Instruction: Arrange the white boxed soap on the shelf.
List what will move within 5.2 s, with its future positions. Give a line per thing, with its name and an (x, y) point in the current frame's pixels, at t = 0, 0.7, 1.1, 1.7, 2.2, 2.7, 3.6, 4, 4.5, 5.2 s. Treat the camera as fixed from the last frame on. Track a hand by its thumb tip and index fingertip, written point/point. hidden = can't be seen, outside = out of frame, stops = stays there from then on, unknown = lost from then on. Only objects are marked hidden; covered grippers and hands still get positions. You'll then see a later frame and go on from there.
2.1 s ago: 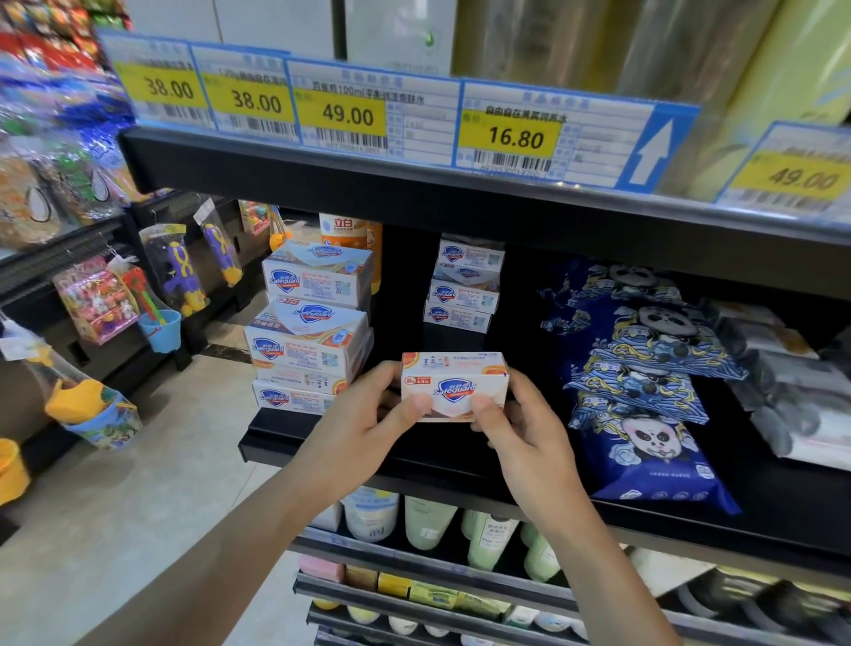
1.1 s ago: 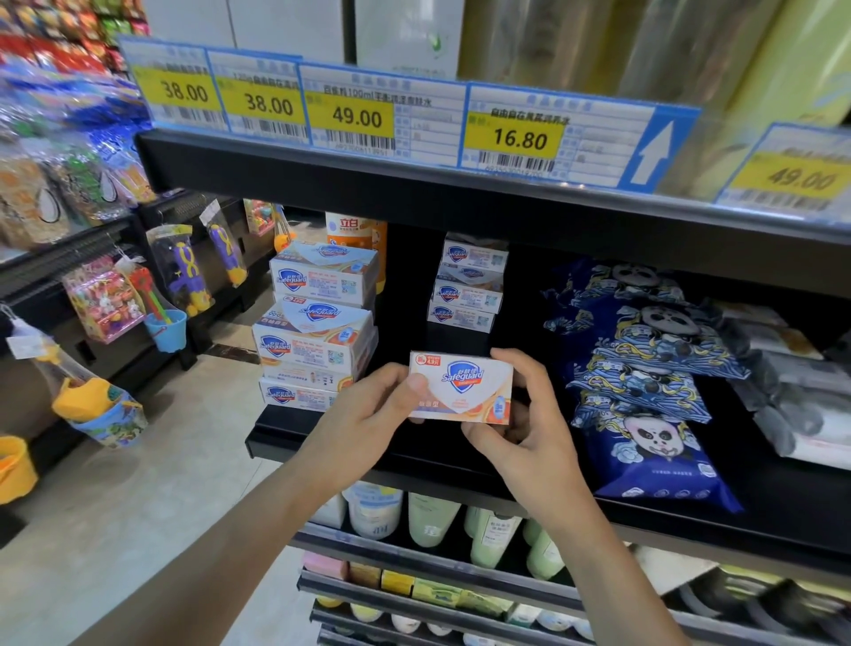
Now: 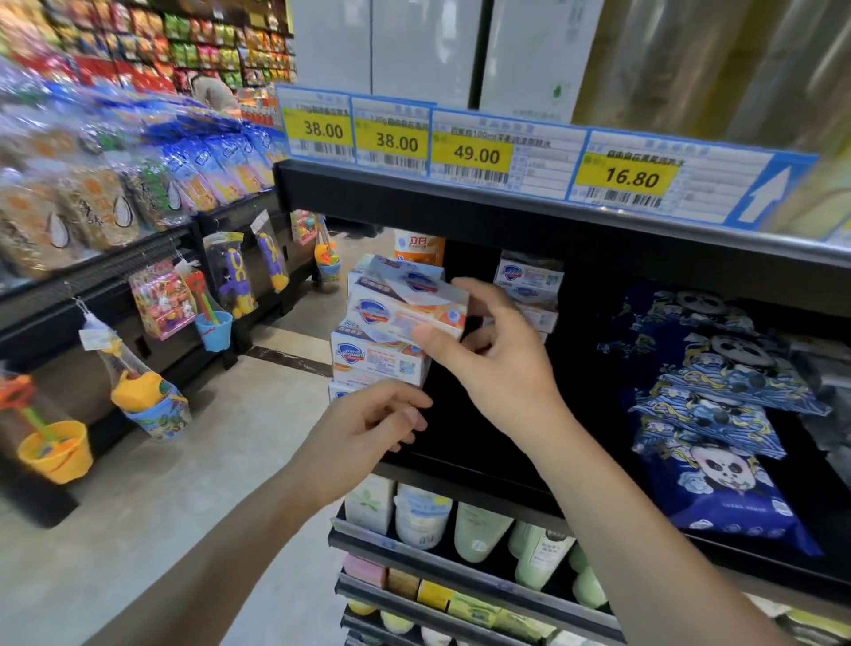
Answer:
white Safeguard soap box: (406, 306) (389, 315) stops
white Safeguard soap box: (528, 293) (521, 308) (521, 310) (525, 323) (526, 382) (527, 413) (528, 416) (532, 412) (534, 411) (537, 406)
left hand: (406, 416)/(428, 407) (506, 431)/(526, 422) (508, 437)/(515, 426) (508, 433)/(512, 387) (510, 421)/(482, 333) (506, 436)/(497, 375) (508, 444)/(497, 380) (508, 445)/(500, 379) (512, 446)/(500, 378) (532, 431)/(505, 369)
right hand: (419, 326)/(450, 280) (521, 319)/(537, 302) (528, 335)/(539, 293) (533, 351)/(549, 316) (530, 421)/(553, 385) (541, 449)/(567, 387) (550, 458)/(566, 390) (555, 457)/(570, 388) (555, 454)/(571, 384) (561, 446)/(575, 369)

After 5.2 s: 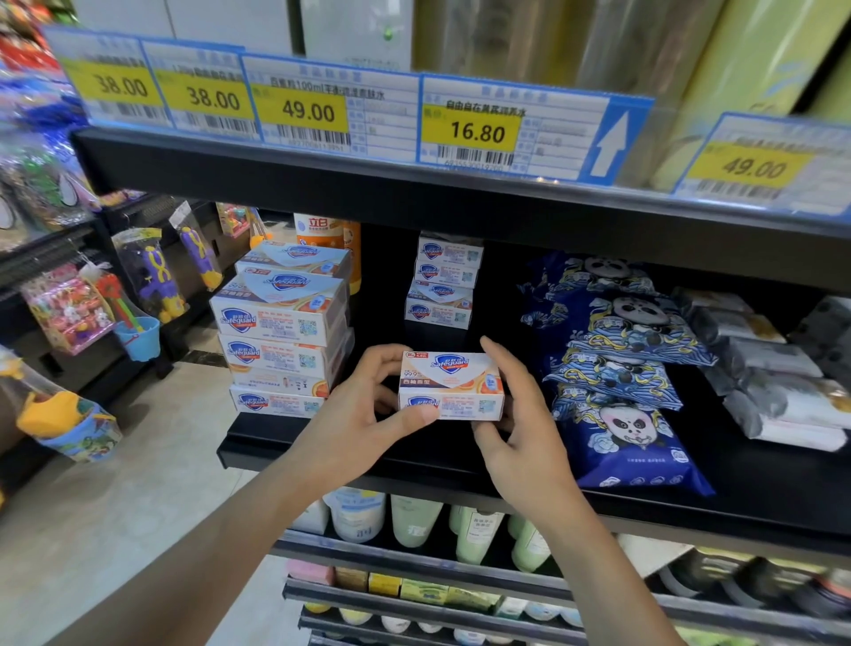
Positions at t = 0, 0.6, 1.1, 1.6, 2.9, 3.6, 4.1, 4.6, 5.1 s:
left hand: (443, 412)/(417, 351) (435, 406)/(413, 344) (414, 400)/(395, 319) (406, 399)/(414, 351) (414, 391)/(418, 349) (411, 385)/(414, 356) (407, 380)/(413, 359) (426, 408)/(393, 314) (413, 405)/(410, 332)
right hand: (480, 422)/(485, 344) (470, 411)/(475, 353) (467, 409)/(475, 355) (468, 409)/(477, 352) (473, 396)/(482, 353) (463, 419)/(483, 353) stops

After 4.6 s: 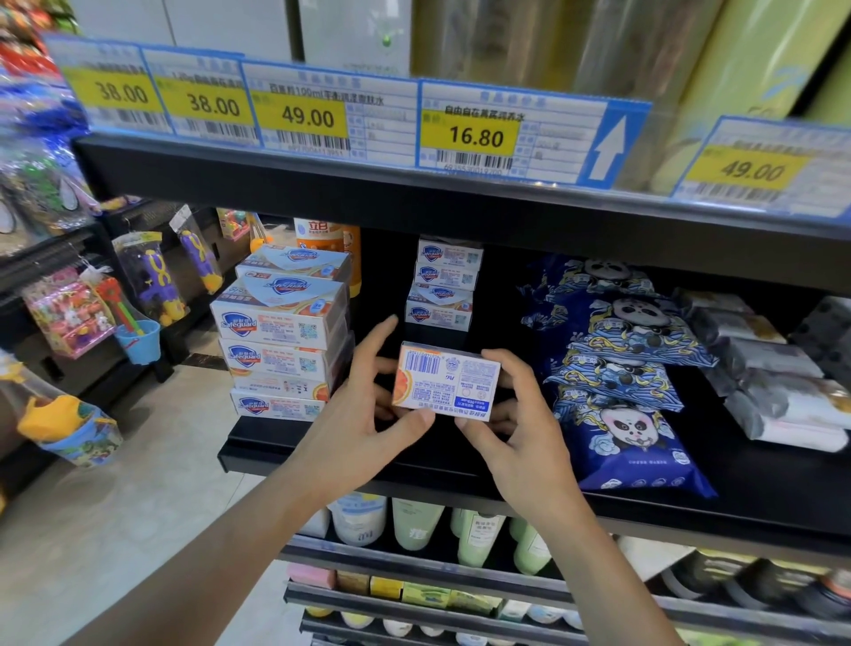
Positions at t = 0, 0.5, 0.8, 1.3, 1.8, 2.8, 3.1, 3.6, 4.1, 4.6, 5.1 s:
left hand: (427, 411)/(393, 317) (414, 408)/(410, 335) (413, 408)/(409, 336) (415, 407)/(410, 336) (420, 412)/(411, 340) (420, 399)/(412, 349) (415, 387)/(411, 346) (413, 380)/(408, 332) (421, 396)/(416, 345) (419, 394)/(420, 353) (422, 390)/(419, 366)
right hand: (460, 418)/(484, 353) (462, 416)/(487, 342) (464, 415)/(495, 337) (469, 408)/(499, 336) (472, 402)/(496, 335) (490, 420)/(494, 342) (480, 409)/(480, 356) (477, 406)/(485, 360) (476, 399)/(489, 355) (480, 394)/(516, 331) (457, 429)/(498, 340)

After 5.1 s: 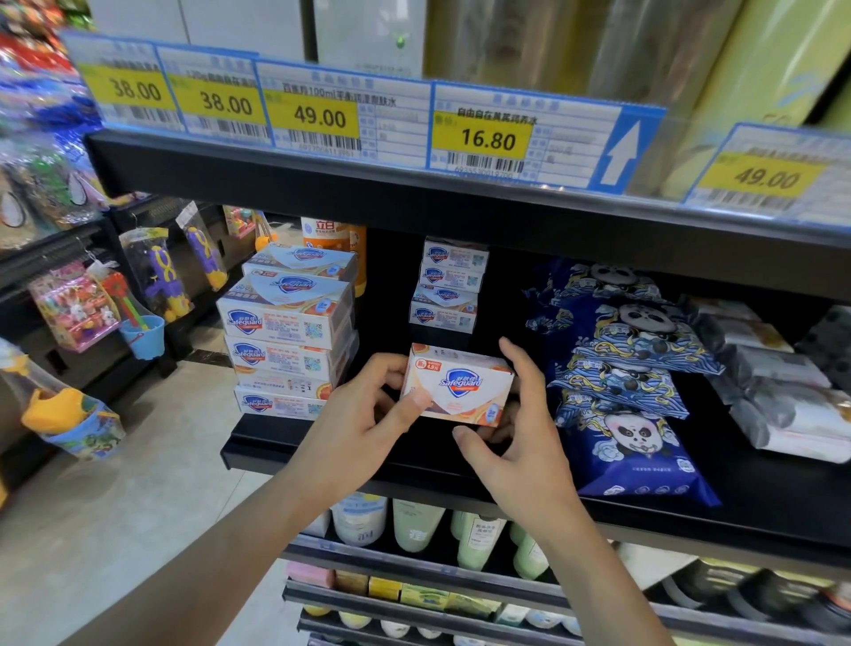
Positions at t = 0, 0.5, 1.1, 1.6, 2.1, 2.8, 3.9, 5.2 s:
white Safeguard soap box: (457, 385) (457, 386) (452, 380) (449, 378) (417, 327) (298, 241) stops
white Safeguard soap box: (444, 309) (444, 309) (444, 309) (444, 309) hidden hidden (435, 311) (446, 389)
left hand: (426, 391)/(423, 367) (426, 391)/(424, 377) (414, 383)/(420, 364) (388, 423)/(406, 423) (295, 435)/(304, 438) (305, 446)/(313, 441) (426, 410)/(424, 409) (424, 413)/(413, 352)
right hand: (460, 432)/(504, 343) (465, 427)/(491, 355) (458, 422)/(481, 362) (460, 413)/(478, 365) (427, 356)/(456, 303) (312, 243)/(346, 231) (443, 330)/(448, 307) (462, 422)/(475, 354)

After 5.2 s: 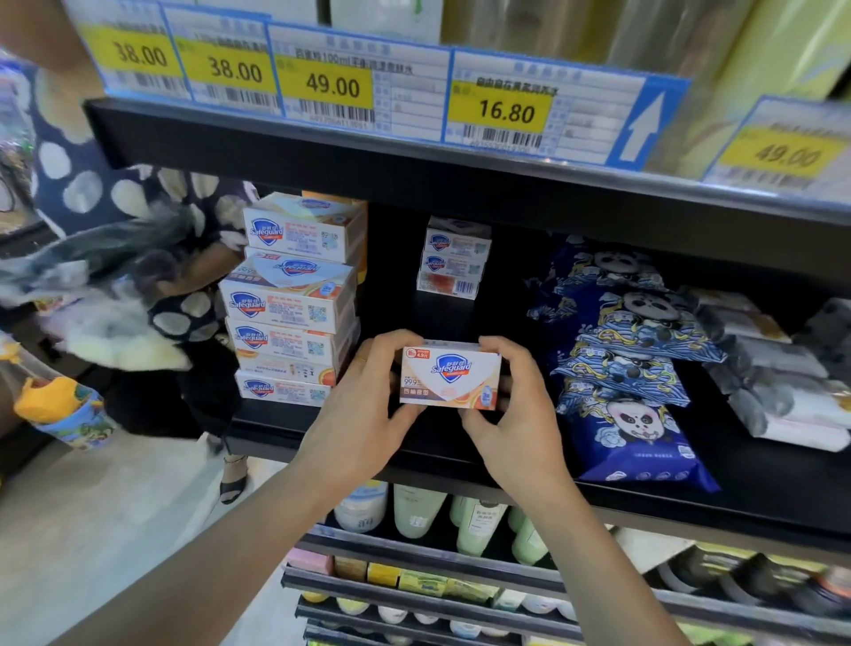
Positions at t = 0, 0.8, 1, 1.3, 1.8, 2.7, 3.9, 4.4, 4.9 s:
left hand: (427, 400)/(417, 339) (425, 406)/(418, 333) (422, 405)/(417, 328) (415, 404)/(414, 328) (418, 404)/(409, 319) (419, 395)/(412, 327) (426, 384)/(422, 344) (423, 380)/(422, 340) (424, 374)/(425, 332)
right hand: (464, 409)/(479, 341) (465, 408)/(492, 337) (462, 407)/(491, 336) (460, 406)/(491, 337) (452, 405)/(483, 343) (454, 401)/(480, 348) (478, 397)/(483, 346) (478, 392)/(484, 350) (480, 386)/(485, 348)

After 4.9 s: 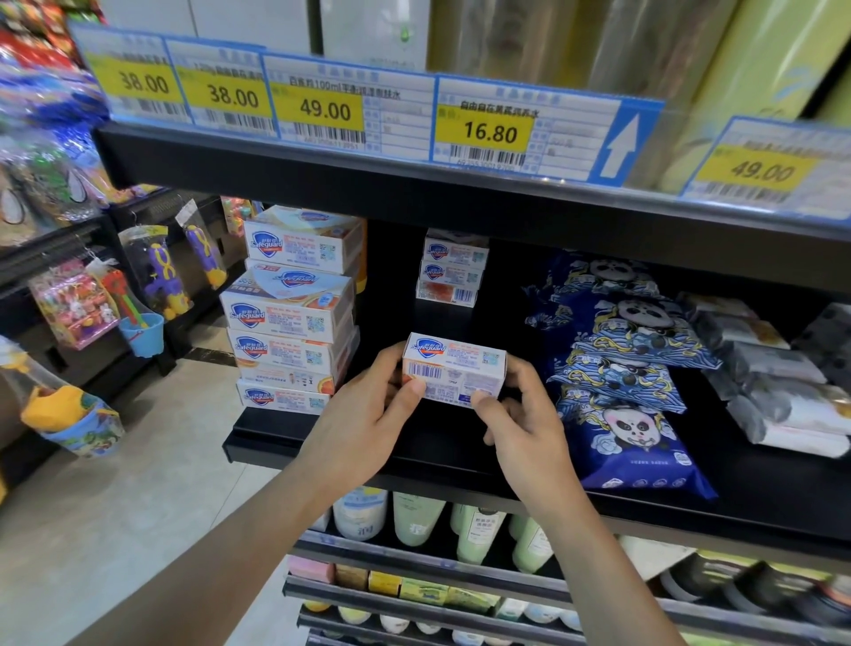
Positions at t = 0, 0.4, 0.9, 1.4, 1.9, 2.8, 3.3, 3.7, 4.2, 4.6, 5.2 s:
left hand: (421, 383)/(422, 341) (422, 381)/(420, 343) (432, 415)/(411, 320) (424, 406)/(417, 331) (424, 403)/(414, 329) (411, 415)/(408, 323) (410, 397)/(409, 325) (410, 400)/(417, 340) (412, 395)/(419, 345) (414, 397)/(420, 350) (416, 388)/(417, 335)
right hand: (477, 394)/(481, 356) (482, 393)/(483, 359) (489, 384)/(482, 365) (490, 383)/(482, 357) (468, 415)/(504, 329) (458, 407)/(481, 345) (461, 402)/(480, 348) (463, 400)/(473, 352) (468, 397)/(477, 347) (468, 412)/(489, 337) (466, 400)/(473, 363)

